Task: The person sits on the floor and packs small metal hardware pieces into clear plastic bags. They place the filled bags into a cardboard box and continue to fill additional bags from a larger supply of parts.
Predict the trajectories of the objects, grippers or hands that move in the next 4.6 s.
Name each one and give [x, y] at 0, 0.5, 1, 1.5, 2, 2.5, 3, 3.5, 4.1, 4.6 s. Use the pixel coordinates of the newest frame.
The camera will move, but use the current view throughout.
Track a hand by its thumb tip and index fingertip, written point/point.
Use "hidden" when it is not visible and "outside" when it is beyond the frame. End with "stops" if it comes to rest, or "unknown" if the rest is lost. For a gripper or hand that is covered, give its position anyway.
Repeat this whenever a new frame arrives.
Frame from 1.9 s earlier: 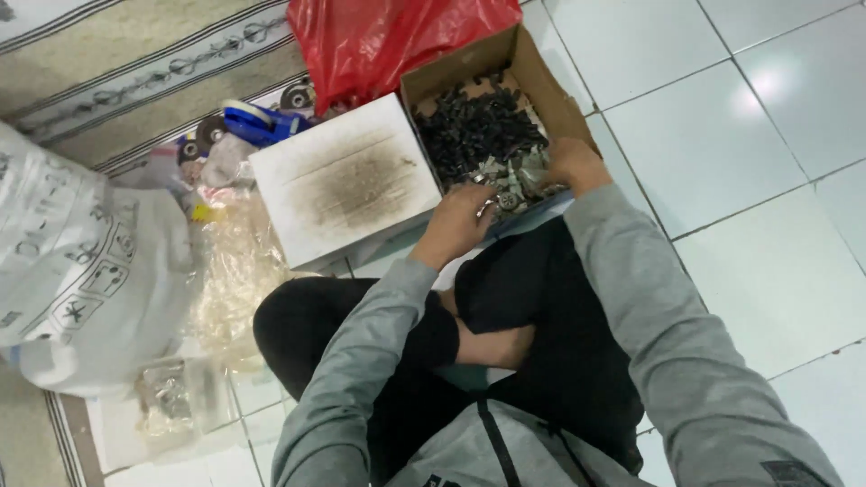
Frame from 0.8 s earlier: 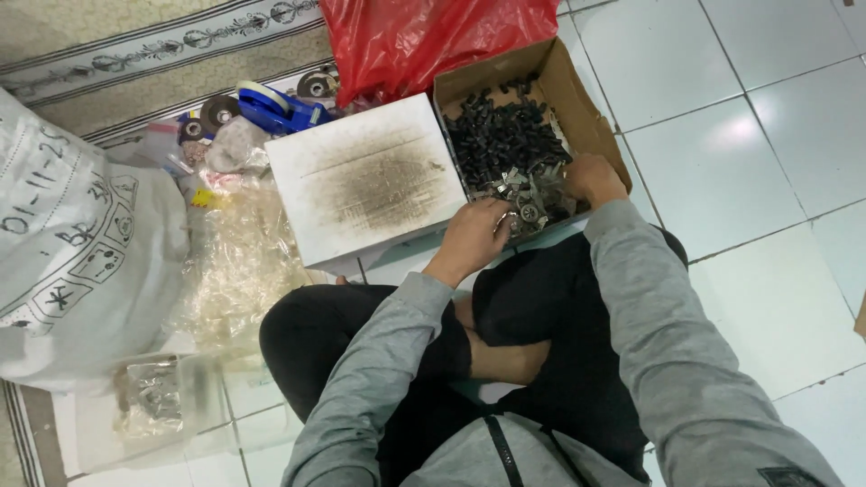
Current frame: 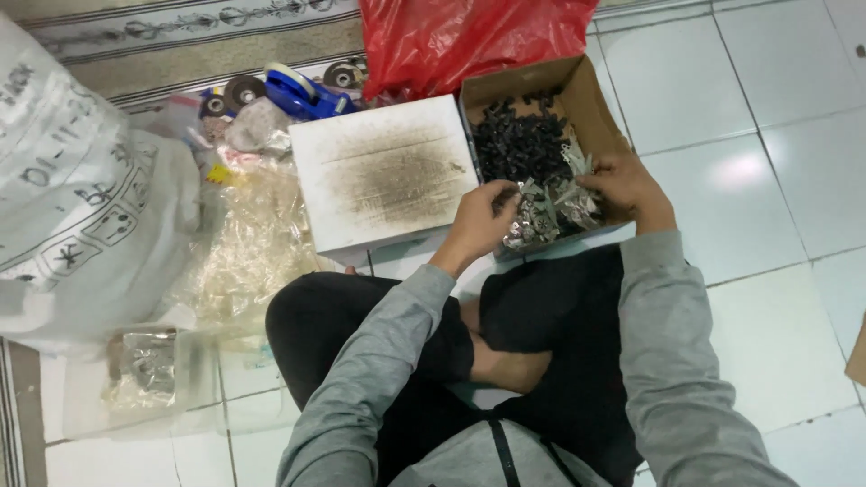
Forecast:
bunch of silver metal pieces: [568, 187] [397, 159] [407, 158] [403, 164] [399, 183] [406, 183] stops
left hand: [517, 198]/[517, 186] [399, 159]/[394, 161] [403, 155]/[394, 156] [394, 174]/[384, 151] [399, 205]/[377, 162] [394, 198]/[395, 179] [436, 209]/[408, 171] [547, 221]/[548, 211] [562, 215]/[558, 208] [559, 215]/[555, 209]
right hand: [577, 177]/[592, 173] [411, 172]/[407, 161] [417, 172]/[414, 162] [406, 176]/[412, 166] [402, 190]/[407, 174] [413, 175]/[413, 164] [431, 180]/[425, 167] [598, 204]/[601, 202] [570, 204]/[569, 213] [573, 204]/[570, 212]

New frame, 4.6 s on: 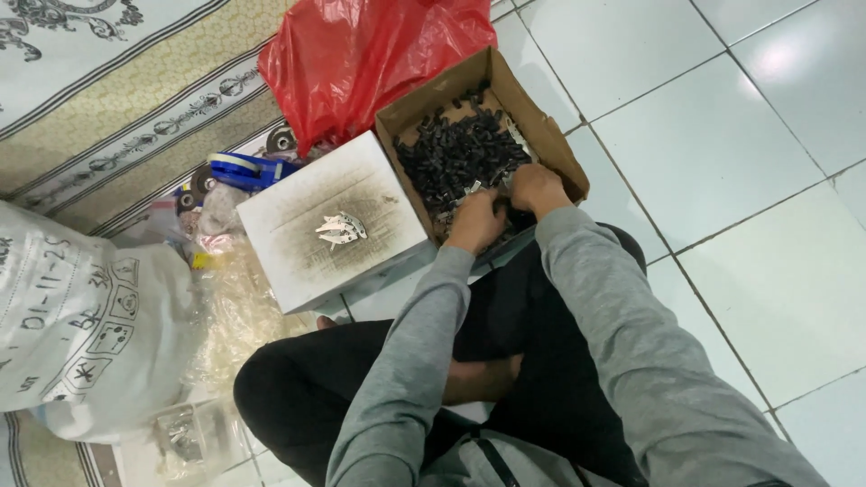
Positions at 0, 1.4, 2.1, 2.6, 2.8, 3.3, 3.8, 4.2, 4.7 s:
bunch of silver metal pieces: hidden [515, 177] [517, 178] [520, 176] [507, 161] [357, 195] [339, 201] [329, 207] [328, 209]
left hand: [502, 210]/[501, 203] [511, 192]/[507, 175] [516, 186]/[512, 179] [519, 179]/[516, 177] [507, 170]/[505, 165] [351, 200]/[351, 194] [333, 214]/[334, 207] [327, 218]/[326, 213] [332, 215]/[332, 211]
right hand: [522, 191]/[524, 199] [515, 178]/[517, 167] [519, 178]/[523, 164] [534, 174]/[533, 164] [519, 162]/[519, 156] [366, 190]/[363, 183] [352, 195]/[349, 179] [343, 202]/[341, 189] [331, 204]/[334, 191]

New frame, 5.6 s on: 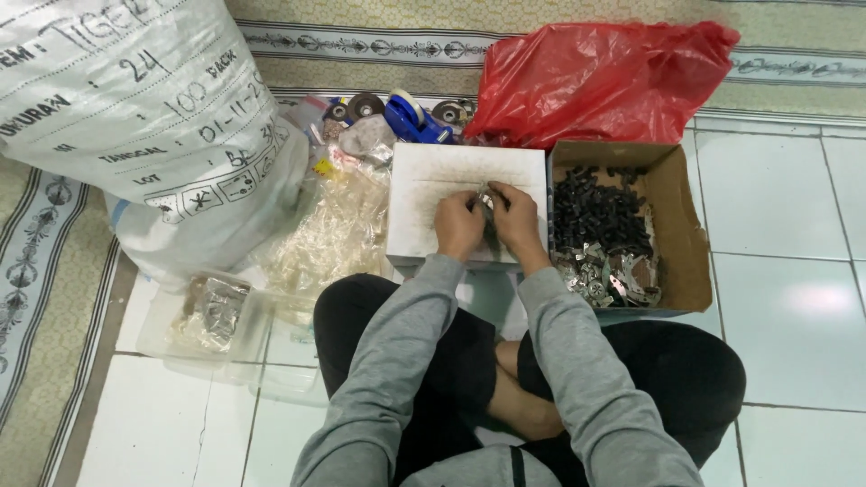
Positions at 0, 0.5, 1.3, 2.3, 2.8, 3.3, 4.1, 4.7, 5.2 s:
small silver metal piece: hidden hidden [648, 273] [563, 223] [496, 207] hidden hidden hidden hidden
small silver metal piece: hidden hidden hidden hidden hidden hidden [633, 271] [642, 248] [486, 205]
left hand: [476, 207]/[475, 197] [476, 233]/[451, 206] [582, 299]/[588, 281] [473, 237]/[461, 209] [489, 232]/[475, 195] [474, 253]/[463, 213] [525, 267]/[538, 262] [497, 235]/[496, 214] [480, 225]/[469, 193]
right hand: [496, 195]/[490, 183] [489, 206]/[493, 183] [652, 273]/[656, 274] [567, 224]/[568, 215] [509, 214]/[499, 198] [488, 225]/[486, 196] [637, 277]/[648, 277] [644, 243]/[649, 242] [492, 202]/[493, 196]

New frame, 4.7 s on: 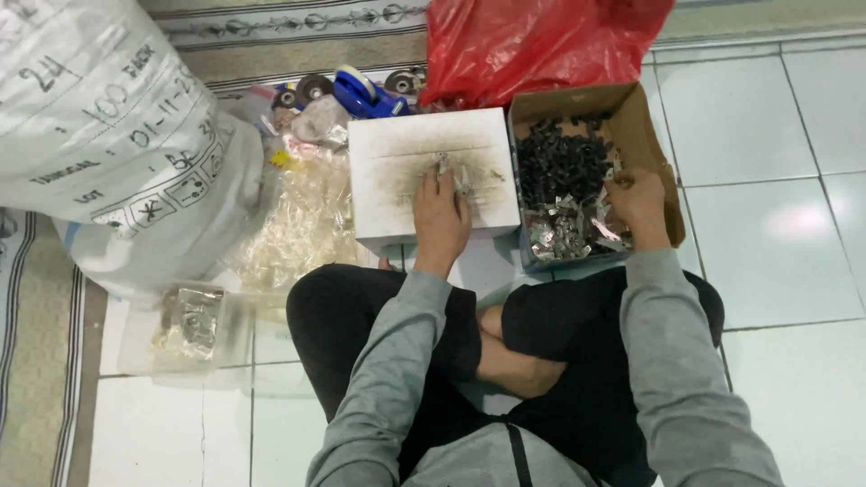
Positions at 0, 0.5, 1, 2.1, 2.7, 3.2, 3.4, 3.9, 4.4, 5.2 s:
bunch of silver metal pieces: [455, 177] [455, 177] [438, 169] [444, 173] stops
small silver metal piece: [608, 187] [446, 167] hidden hidden hidden hidden hidden hidden hidden hidden
clear plastic bag: hidden hidden hidden [274, 200] [247, 197] [425, 229] [474, 226] [483, 248] [487, 242] [492, 260]
left hand: [456, 195]/[452, 173] [441, 188]/[425, 157] [443, 184]/[424, 157] [273, 214]/[278, 215] [234, 198]/[246, 191] [412, 225]/[416, 215] [414, 206]/[437, 224] [484, 238]/[482, 246] [482, 248]/[489, 252] [485, 263]/[489, 253]
right hand: [609, 181]/[614, 180] [450, 163]/[451, 157] [449, 178]/[445, 148] [443, 183]/[461, 147] [441, 189]/[465, 148] [473, 180]/[456, 184] [518, 210]/[521, 207] [487, 258]/[487, 256] [492, 258]/[493, 246] [501, 267]/[491, 258]

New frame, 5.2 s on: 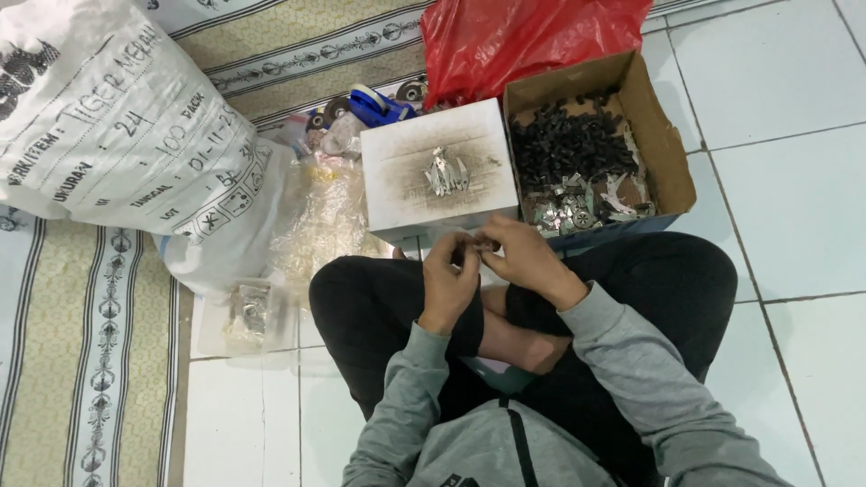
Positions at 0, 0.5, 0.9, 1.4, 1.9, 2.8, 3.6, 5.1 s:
clear plastic bag: [476, 243] [470, 239] [465, 237] [475, 229] [478, 227] [464, 243] [479, 225] [468, 234]
left hand: [469, 246]/[473, 237] [459, 236]/[464, 233] [448, 227]/[455, 225] [457, 241]/[460, 233] [462, 244]/[458, 237] [462, 243]/[462, 243] [471, 255]/[462, 238] [457, 250]/[450, 233]
right hand: [485, 250]/[476, 242] [489, 252]/[485, 247] [471, 235]/[464, 234] [492, 229]/[496, 201] [509, 224]/[503, 202] [477, 240]/[485, 224] [509, 225]/[519, 187] [488, 241]/[482, 209]

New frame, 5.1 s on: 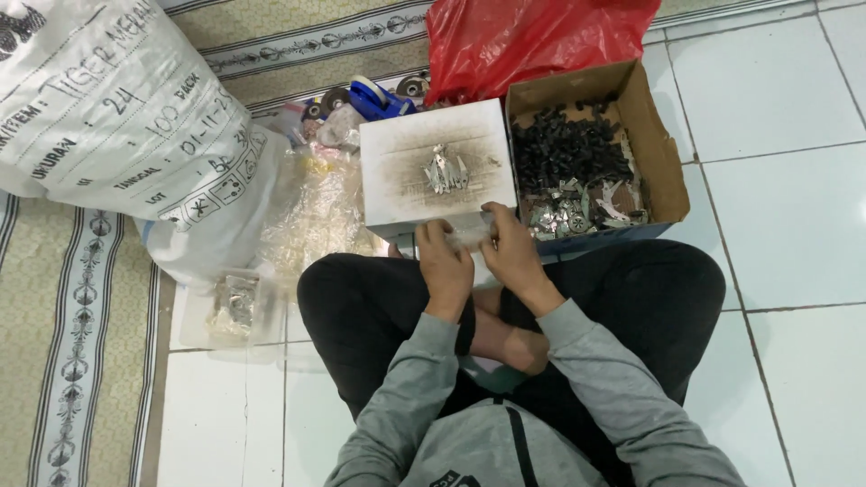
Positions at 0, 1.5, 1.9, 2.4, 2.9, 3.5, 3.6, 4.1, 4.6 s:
clear plastic bag: [468, 233] [420, 158] [423, 158] [440, 160] [429, 158] [410, 143] [406, 141] [422, 162] [423, 166]
left hand: [456, 248]/[450, 231] [409, 169]/[401, 152] [404, 161]/[400, 155] [411, 169]/[407, 162] [415, 165]/[419, 163] [388, 144]/[391, 141] [376, 142]/[379, 138] [398, 162]/[401, 158] [396, 163]/[399, 159]
right hand: [487, 241]/[483, 208] [438, 172]/[445, 171] [449, 172]/[450, 170] [459, 154]/[468, 149] [433, 164]/[444, 152] [422, 132]/[425, 118] [434, 131]/[435, 121] [432, 176]/[436, 160] [448, 178]/[446, 168]

